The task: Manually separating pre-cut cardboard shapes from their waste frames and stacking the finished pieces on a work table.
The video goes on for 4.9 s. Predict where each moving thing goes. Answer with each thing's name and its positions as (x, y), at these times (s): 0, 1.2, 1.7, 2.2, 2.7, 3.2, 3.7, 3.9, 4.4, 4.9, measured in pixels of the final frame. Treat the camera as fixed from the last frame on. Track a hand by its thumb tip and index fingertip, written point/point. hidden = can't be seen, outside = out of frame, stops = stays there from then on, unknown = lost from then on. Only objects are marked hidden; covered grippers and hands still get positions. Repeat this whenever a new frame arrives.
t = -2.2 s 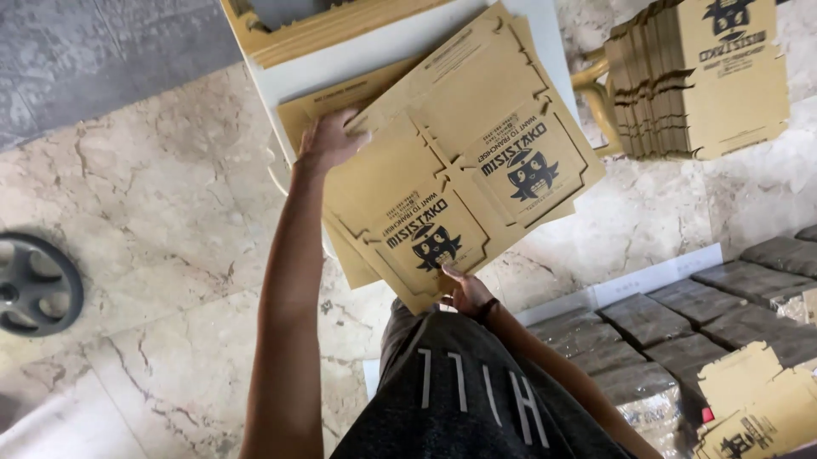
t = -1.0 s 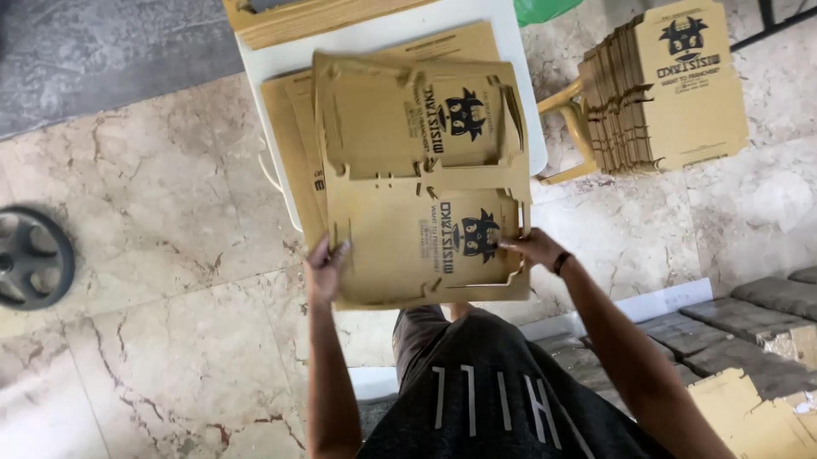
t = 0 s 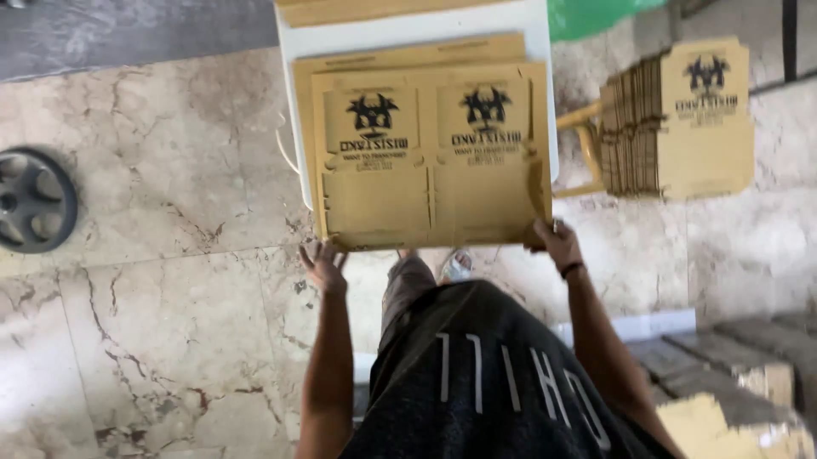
bunch of brown cardboard waste frames: (429, 157) (420, 143) (420, 143) (426, 138) (426, 142) (434, 137) (426, 138) (419, 139) (420, 146) (420, 151)
bunch of printed cardboard box cutouts: (485, 153) (475, 142) stops
bunch of printed cardboard box cutouts: (374, 159) (353, 153) (355, 149) stops
left hand: (326, 246)/(308, 248) (516, 199)/(501, 144) (501, 202)/(504, 148) (497, 195)/(513, 157) (511, 214)/(514, 158) (496, 209)/(515, 157) (446, 188)/(492, 194) (450, 194)/(491, 198) (440, 207)/(484, 188) (442, 197)/(484, 187)
right hand: (519, 225)/(534, 222) (527, 218)/(524, 222) (522, 216)/(520, 211) (538, 219)/(540, 215) (522, 208)/(514, 230) (527, 210)/(515, 229) (469, 211)/(462, 233) (464, 213)/(457, 230) (440, 223)/(435, 235) (438, 221)/(432, 232)

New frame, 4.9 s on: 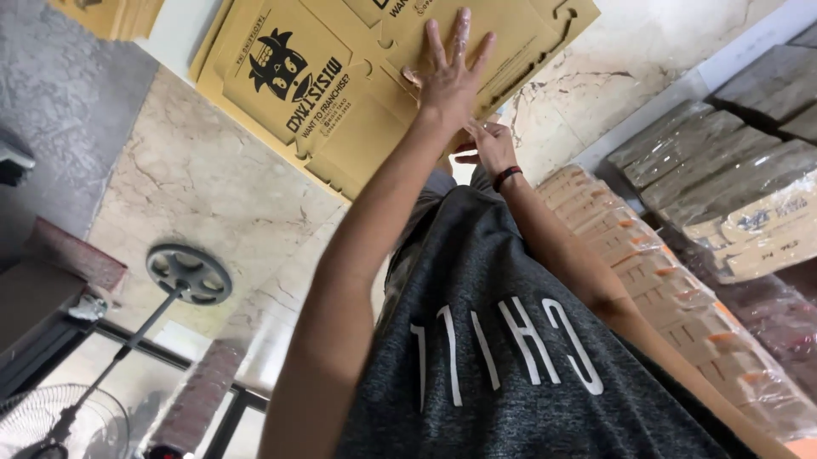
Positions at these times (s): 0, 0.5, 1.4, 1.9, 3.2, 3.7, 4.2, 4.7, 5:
bunch of brown cardboard waste frames: (383, 57) (377, 51) (381, 55) (368, 63) (361, 21) (361, 40) (368, 45) stops
bunch of printed cardboard box cutouts: (453, 26) (453, 26) (453, 26) (453, 26) (453, 26) outside outside outside outside
left hand: (448, 90)/(491, 33) (440, 94)/(491, 41) (441, 89)/(491, 46) (431, 78)/(487, 43) (579, 39)/(547, 59) (584, 94)/(558, 79) (569, 56)/(554, 54) (574, 66)/(549, 42) (578, 45)/(553, 56)
right hand: (462, 122)/(463, 140) (455, 115)/(462, 136) (455, 117)/(457, 133) (445, 120)/(460, 150) outside outside outside outside outside

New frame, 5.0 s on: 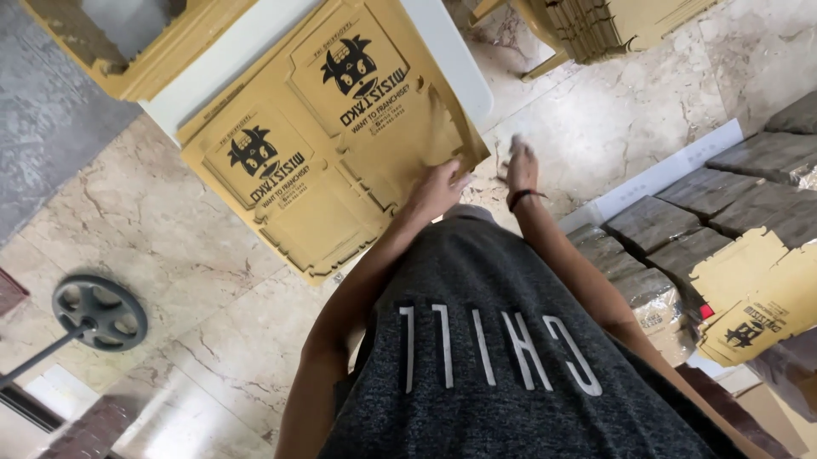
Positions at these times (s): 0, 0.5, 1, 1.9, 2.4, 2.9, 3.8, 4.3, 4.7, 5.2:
bunch of brown cardboard waste frames: (333, 148) (331, 148) (325, 145) (331, 149) (331, 135) (331, 135) (338, 148) (335, 154) (343, 161) (329, 166)
bunch of printed cardboard box cutouts: (383, 108) (383, 114) (368, 110) (639, 153) outside outside (485, 30) (485, 30) hidden hidden
left hand: (472, 183)/(459, 185) (446, 192)/(433, 194) (416, 202)/(404, 208) (470, 193)/(463, 156) (455, 135)/(445, 123) (456, 258)/(438, 254) (309, 251)/(291, 257) (306, 259)/(281, 260) (302, 272)/(286, 264) (363, 219)/(345, 175)
right hand: (515, 133)/(512, 139) (476, 163)/(468, 171) (453, 143)/(457, 154) (759, 147)/(774, 150) outside outside (465, 124)/(462, 97) (461, 152)/(473, 140) (398, 207)/(405, 206) (374, 216)/(381, 228)

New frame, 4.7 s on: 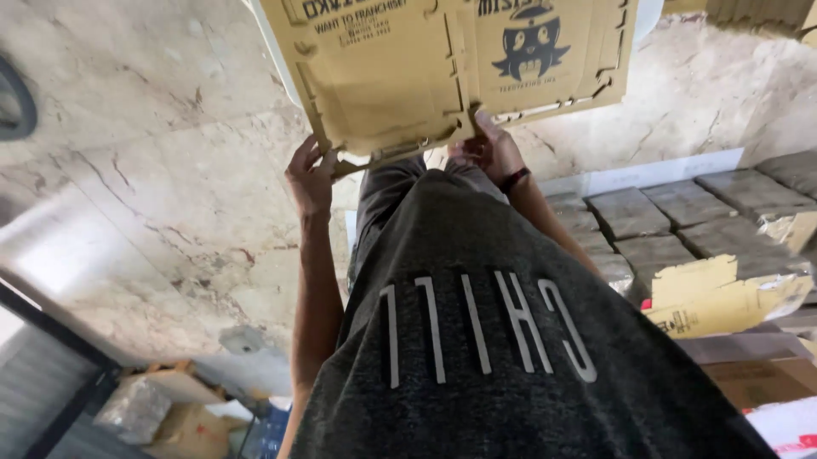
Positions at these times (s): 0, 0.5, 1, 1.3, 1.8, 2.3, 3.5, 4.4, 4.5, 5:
bunch of brown cardboard waste frames: (447, 19) (438, 18) (441, 9) (448, 3) outside outside outside outside outside outside
left hand: (335, 150)/(313, 131) (428, 110)/(437, 40) (407, 97)/(442, 40) (401, 88)/(440, 34) (397, 165)/(392, 128) (366, 147)/(357, 151) outside unknown
right hand: (479, 113)/(475, 112) (460, 116)/(455, 132) (461, 111)/(454, 126) (457, 121)/(437, 139) (464, 100)/(454, 112) (516, 131)/(551, 94) outside unknown

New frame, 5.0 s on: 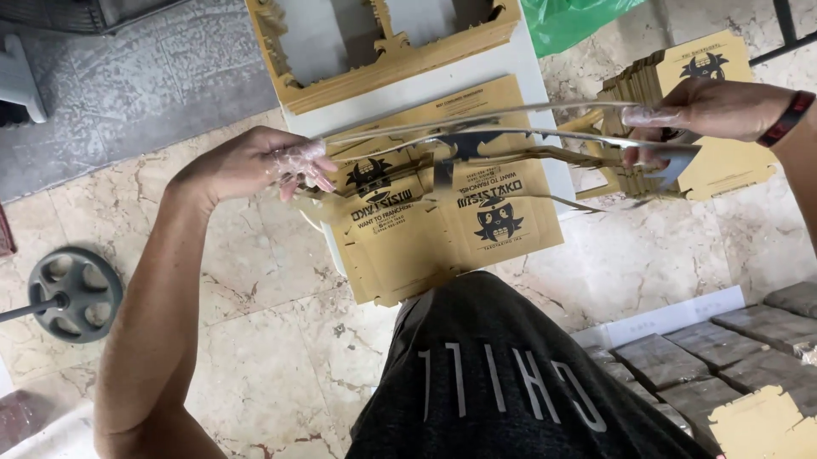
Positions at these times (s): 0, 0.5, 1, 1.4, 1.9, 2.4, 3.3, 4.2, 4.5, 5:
bunch of brown cardboard waste frames: (453, 147) (470, 159) (488, 164) (489, 187) (497, 239) (528, 267) (494, 210) (434, 194) (436, 202) (442, 200)
left hand: (319, 158)/(334, 175) (334, 255)/(358, 242) (344, 257)/(367, 263) (340, 273)/(368, 279) (324, 297)/(334, 292) (301, 290)/(344, 274) (334, 252)/(318, 254) (378, 302)/(376, 290) (398, 317)/(386, 285) (354, 252)/(356, 217)
right hand: (628, 122)/(654, 158) (635, 97)/(647, 133) (655, 103)/(677, 118) (657, 151)/(634, 187) (654, 305)/(636, 303) (711, 296)/(694, 281) (702, 211)/(694, 222) (554, 244)/(561, 239) (543, 259)/(554, 254) (547, 272)/(555, 254)

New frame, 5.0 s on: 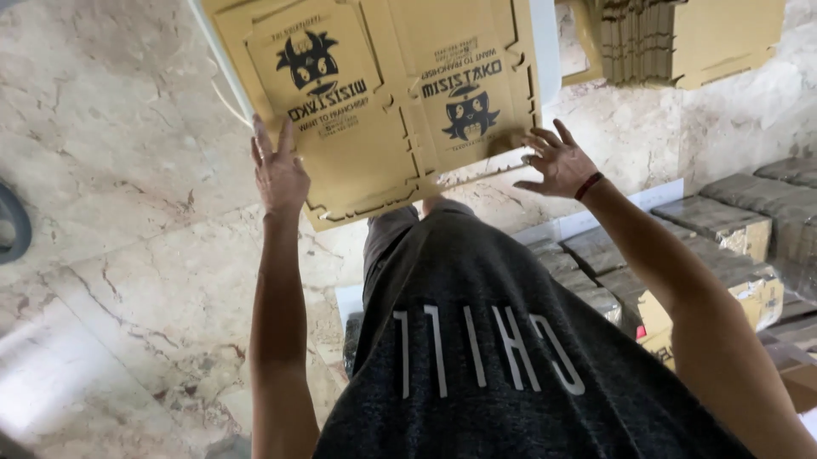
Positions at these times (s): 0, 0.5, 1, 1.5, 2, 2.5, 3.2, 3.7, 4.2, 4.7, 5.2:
bunch of brown cardboard waste frames: (398, 92) (387, 90) (400, 96) (398, 101) (401, 99) (400, 100) (402, 99) (400, 97) (399, 100) (410, 98) (419, 88)
left hand: (294, 161)/(290, 115) (277, 160)/(272, 110) (276, 157)/(281, 125) (275, 150)/(282, 121) (281, 170)/(269, 107) (293, 165)/(259, 137) (290, 161)/(266, 132) (280, 165)/(258, 106) (280, 147)/(293, 136) (258, 139)/(276, 120) (259, 137)/(276, 101)
right hand: (516, 179)/(526, 158) (511, 68)/(508, 45) (531, 72)/(511, 38) (522, 67)/(516, 54) (534, 76)/(517, 52) (538, 76)/(521, 53) (535, 76)/(519, 51) (533, 74)/(517, 49) (537, 73)/(519, 56) (545, 67)/(529, 51) (584, 37)/(572, 20)

